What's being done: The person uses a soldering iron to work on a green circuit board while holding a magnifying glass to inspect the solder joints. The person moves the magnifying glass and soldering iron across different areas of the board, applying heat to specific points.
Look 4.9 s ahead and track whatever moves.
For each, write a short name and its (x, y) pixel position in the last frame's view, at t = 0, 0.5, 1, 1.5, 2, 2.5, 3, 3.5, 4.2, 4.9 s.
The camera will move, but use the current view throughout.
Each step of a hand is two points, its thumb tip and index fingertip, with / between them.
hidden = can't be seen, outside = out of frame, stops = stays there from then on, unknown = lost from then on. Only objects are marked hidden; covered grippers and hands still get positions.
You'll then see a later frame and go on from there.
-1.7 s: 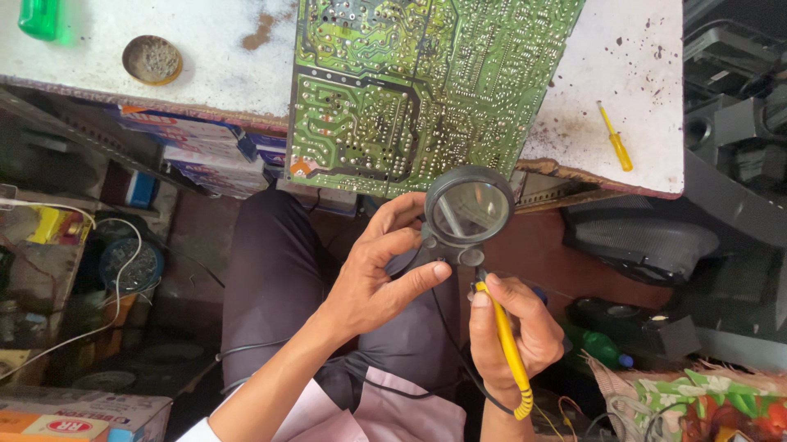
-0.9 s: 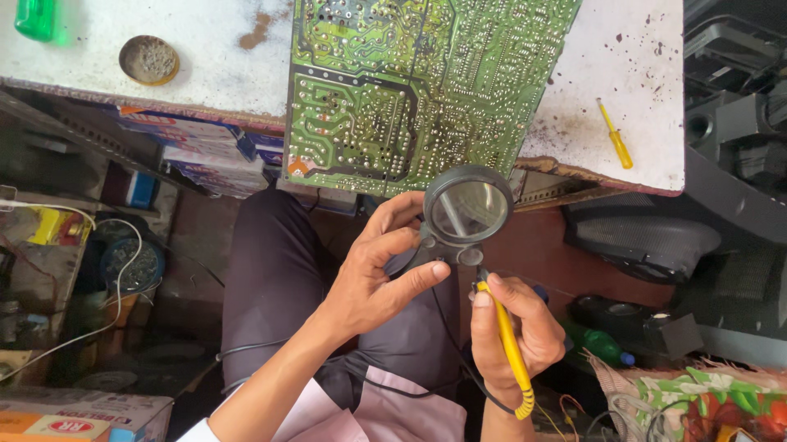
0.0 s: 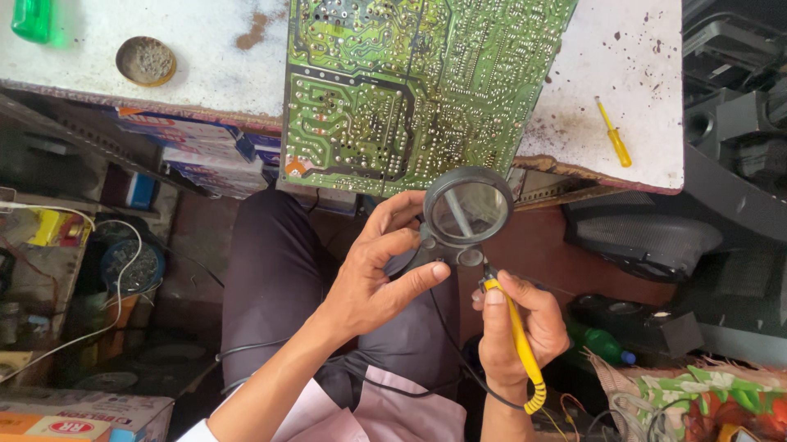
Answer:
yellow soldering iron: (504, 304) (504, 303) (508, 303) (507, 303) (510, 301) (507, 299) (511, 301) (513, 301) (514, 301) (520, 297)
right hand: (497, 292)/(505, 280) (497, 290)/(504, 278) (503, 291)/(509, 279) (502, 291)/(508, 281) (504, 289)/(509, 278) (502, 286)/(508, 274) (506, 287)/(513, 277) (509, 288)/(516, 279) (509, 288)/(515, 277) (512, 283)/(519, 273)

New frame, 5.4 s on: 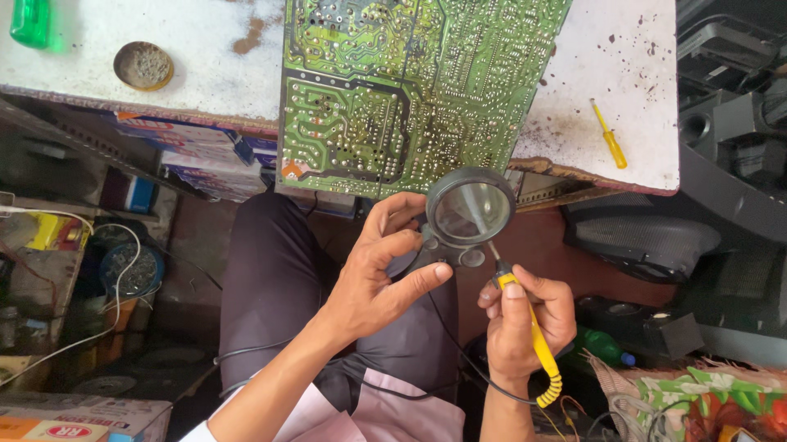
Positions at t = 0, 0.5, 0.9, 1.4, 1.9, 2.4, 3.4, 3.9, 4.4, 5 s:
yellow soldering iron: (520, 300) (503, 301) (500, 302) (500, 303) (506, 302) (508, 300) (517, 298) (522, 300) (513, 298) (498, 299)
right hand: (512, 286)/(518, 276) (499, 291)/(507, 278) (495, 290)/(502, 277) (496, 289)/(505, 277) (501, 290)/(510, 278) (503, 289)/(509, 277) (510, 286)/(518, 274) (517, 289)/(524, 276) (509, 282)/(514, 272) (491, 283)/(500, 270)

